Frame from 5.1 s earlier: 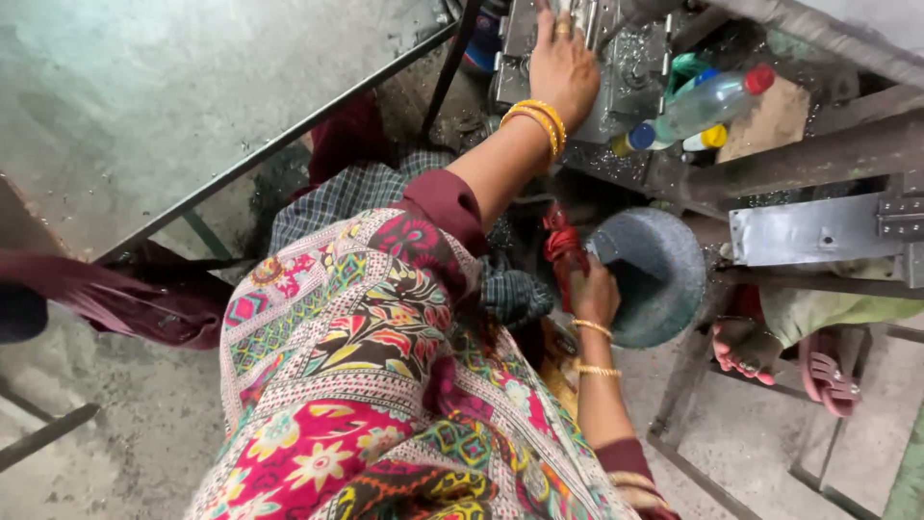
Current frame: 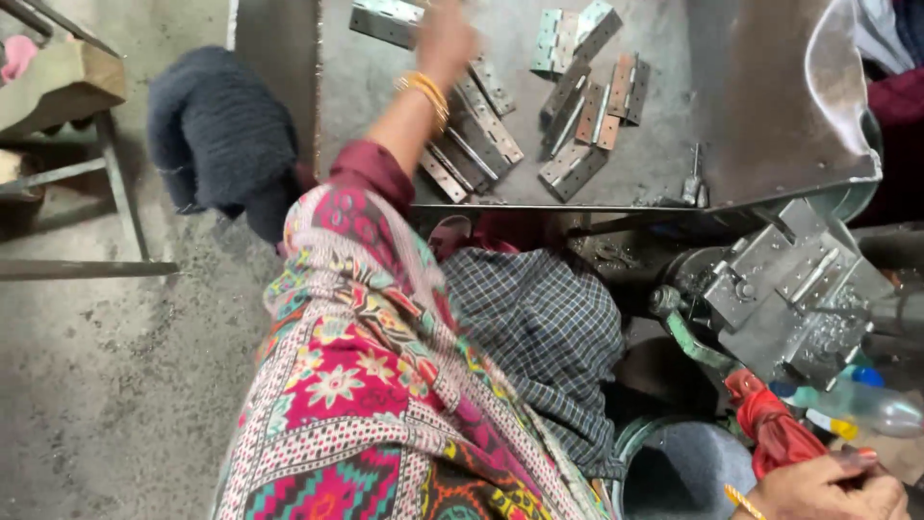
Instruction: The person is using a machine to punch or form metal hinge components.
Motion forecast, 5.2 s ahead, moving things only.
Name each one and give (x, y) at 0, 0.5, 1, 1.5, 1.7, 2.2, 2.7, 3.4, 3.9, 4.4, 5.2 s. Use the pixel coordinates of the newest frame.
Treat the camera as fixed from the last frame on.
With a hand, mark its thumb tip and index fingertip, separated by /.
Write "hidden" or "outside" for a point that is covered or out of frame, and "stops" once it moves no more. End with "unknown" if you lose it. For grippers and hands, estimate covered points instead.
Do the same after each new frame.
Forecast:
red cloth-wrapped machine lever: (772, 426) (772, 434) (771, 442) (760, 409) (751, 427) (713, 455) (714, 441) (697, 438) (691, 439) (671, 435) (702, 432)
steel hinge: hidden hidden (506, 53) (516, 54) (592, 163) (757, 325) (773, 300) (779, 295) (776, 280) (778, 293) (783, 317)
left hand: (463, 30)/(459, 16) (539, 41)/(539, 35) (446, 41)/(449, 27) (496, 74)/(484, 79) (591, 149)/(581, 149) (733, 386)/(752, 366) (751, 340)/(749, 330) (772, 329)/(757, 321) (786, 303)/(771, 299) (790, 292)/(789, 287) (800, 370)/(802, 358)

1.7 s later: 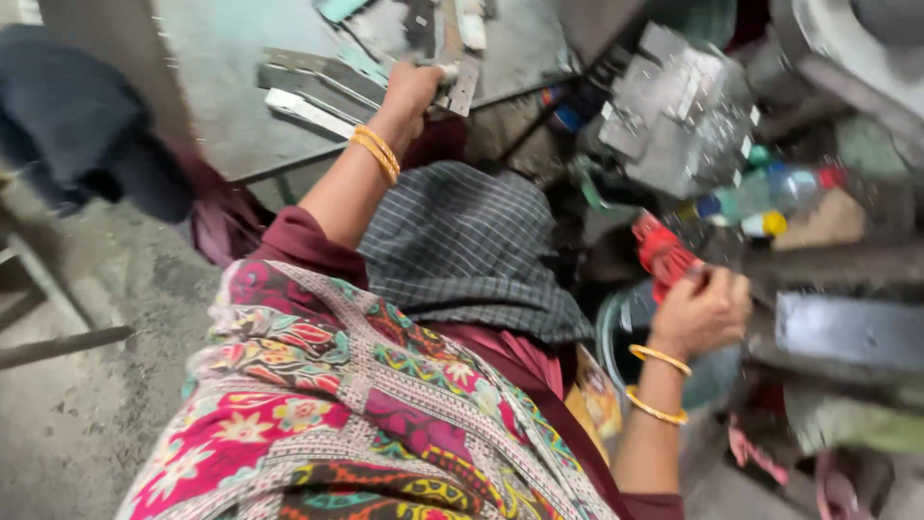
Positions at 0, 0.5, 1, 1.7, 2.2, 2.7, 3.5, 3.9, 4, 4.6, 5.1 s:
red cloth-wrapped machine lever: (666, 256) (652, 298) (650, 285) (642, 292) (638, 296) (622, 300) (641, 284) (651, 278) (646, 284) (629, 303) (626, 296)
steel hinge: (459, 87) (657, 171) (664, 144) (672, 139) (667, 128) (670, 137) (675, 155) (667, 155) (668, 153) (673, 149) (670, 141)
left hand: (444, 71)/(439, 75) (650, 231)/(660, 207) (651, 185)/(649, 178) (670, 169)/(657, 169) (675, 142)/(664, 145) (675, 130)/(674, 126) (696, 191)/(695, 180) (657, 198)/(648, 195) (670, 190)/(655, 190) (666, 192)/(650, 194) (657, 184)/(643, 188)
right hand: (695, 267)/(705, 275) (657, 302)/(682, 305) (640, 306)/(672, 301) (626, 317)/(643, 324) (624, 314)/(638, 315) (617, 315)/(633, 319) (638, 298)/(660, 296) (643, 298)/(665, 301) (641, 301)/(664, 305) (624, 312)/(635, 321) (618, 312)/(632, 317)

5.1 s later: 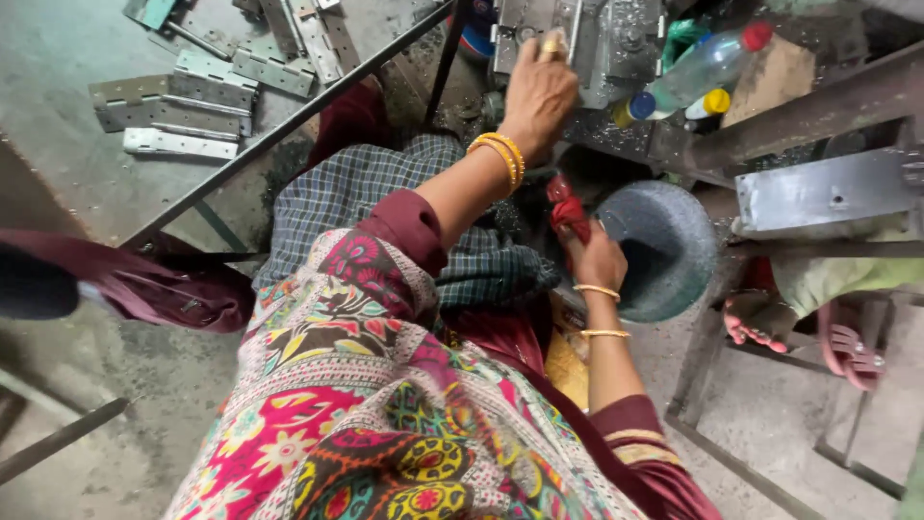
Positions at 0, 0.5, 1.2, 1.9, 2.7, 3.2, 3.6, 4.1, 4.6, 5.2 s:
red cloth-wrapped machine lever: (569, 214) (563, 214) (582, 199) (562, 205) (564, 203) (562, 208) (563, 205) (568, 205) (573, 208) (575, 211)
steel hinge: (569, 32) (567, 15) (568, 7) outside outside hidden hidden hidden hidden hidden
steel hinge: hidden hidden hidden hidden hidden hidden (319, 19) (570, 19) (568, 23) (577, 76)
left hand: (565, 85)/(554, 94) (566, 63)/(555, 73) (566, 50)/(560, 49) (577, 32)/(562, 17) (525, 35)/(533, 13) unknown
right hand: (563, 233)/(582, 233) (563, 230)/(578, 227) (578, 216)/(596, 224) (563, 217)/(581, 221) (564, 219)/(581, 224) (561, 221)/(587, 223) (564, 222)/(588, 227) (566, 221)/(593, 214) (565, 226)/(589, 224) (569, 222)/(591, 223)

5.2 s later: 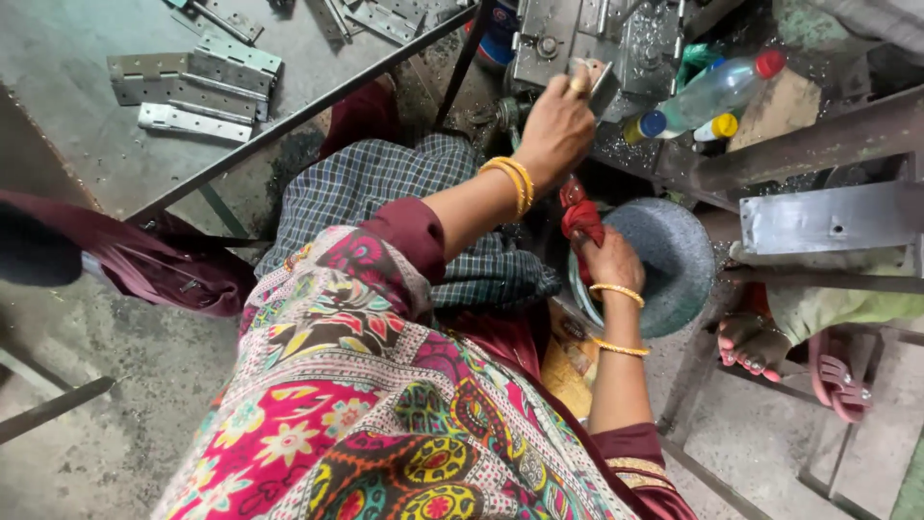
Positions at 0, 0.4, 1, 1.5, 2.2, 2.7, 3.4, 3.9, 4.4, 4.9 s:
red cloth-wrapped machine lever: (582, 220) (594, 204) (590, 205) (592, 197) (583, 212) (578, 212) (579, 195) (585, 194) (591, 190) (577, 219)
steel hinge: (593, 84) (589, 50) (591, 49) (592, 37) (593, 21) (588, 13) (563, 30) (600, 32) (580, 46) (584, 35)
left hand: (584, 111)/(571, 101) (589, 91)/(574, 77) (582, 96)/(564, 89) (586, 87)/(561, 75) (590, 52)/(578, 47) (591, 44)/(585, 38) (559, 79)/(558, 61) (620, 68)/(614, 62) (583, 95)/(570, 78) (588, 78)/(577, 65)
right hand: (575, 230)/(597, 232) (592, 221)/(614, 221) (587, 225)/(601, 229) (588, 217)/(601, 225) (578, 223)/(587, 231) (577, 222)/(592, 226) (580, 207)/(601, 209) (584, 205)/(607, 207) (590, 207)/(617, 209) (579, 232)/(592, 231)

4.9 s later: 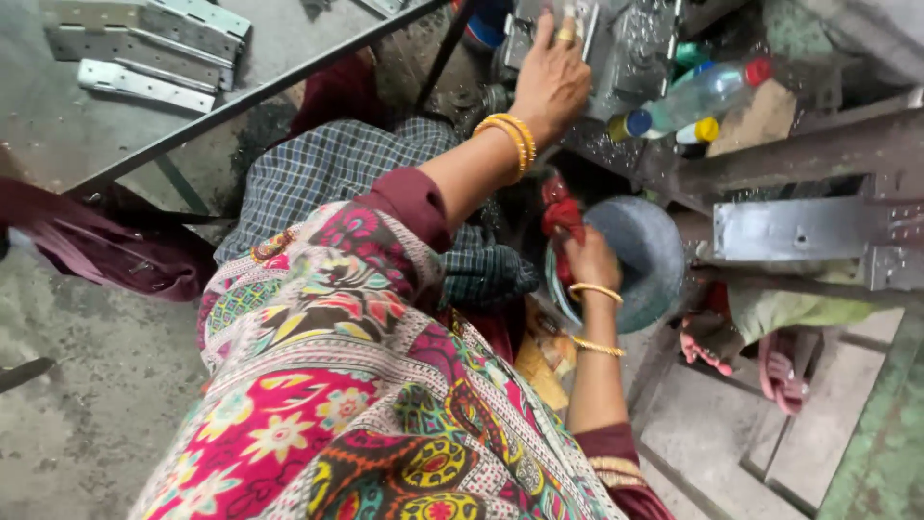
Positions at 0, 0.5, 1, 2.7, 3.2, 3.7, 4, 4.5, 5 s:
red cloth-wrapped machine lever: (562, 217) (564, 212) (568, 212) (561, 175) (564, 180) (580, 190) (581, 188) (568, 196) (590, 195)
steel hinge: hidden hidden hidden outside (257, 27) (283, 30) (274, 22) (584, 20) (604, 38)
left hand: (584, 72)/(573, 57) (587, 47)/(574, 48) (585, 44)/(576, 42) (284, 3)/outside (254, 46)/(268, 30) (277, 52)/(289, 22) (270, 41)/(277, 22) (572, 35)/(581, 10) (602, 82)/(583, 69)
right hand: (564, 230)/(576, 229) (568, 220)/(582, 226) (566, 221)/(581, 231) (558, 154)/(583, 131) (540, 166)/(560, 146) (593, 208)/(613, 207) (594, 209)/(615, 210) (575, 216)/(607, 207) (583, 219)/(611, 211)

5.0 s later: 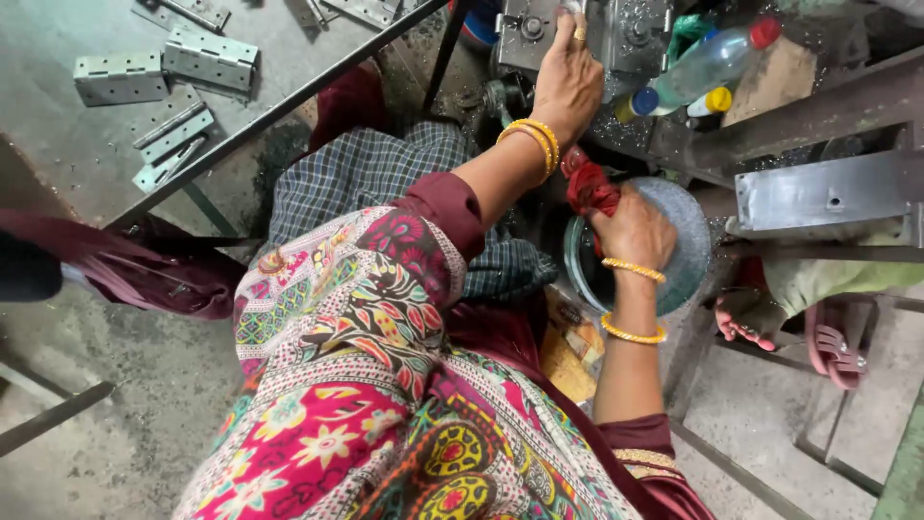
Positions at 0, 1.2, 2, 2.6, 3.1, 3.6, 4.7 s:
red cloth-wrapped machine lever: (589, 188) (572, 204) (581, 195) (561, 213) (570, 213) (577, 176) (581, 198)
steel hinge: (589, 29) (570, 19) (570, 20) (562, 13) (569, 0) (563, 96) (563, 22)
left hand: (591, 73)/(571, 62) (577, 44)/(571, 43) (572, 48)/(565, 52) (567, 41)/(568, 29) (557, 13)/(556, 12) (534, 117)/(547, 94) (567, 74)/(561, 56)
right hand: (584, 213)/(613, 202) (569, 219)/(591, 218) (571, 219)/(587, 221) (562, 226)/(582, 227) (564, 221)/(585, 214) (576, 192)/(592, 200) (575, 214)/(603, 213)

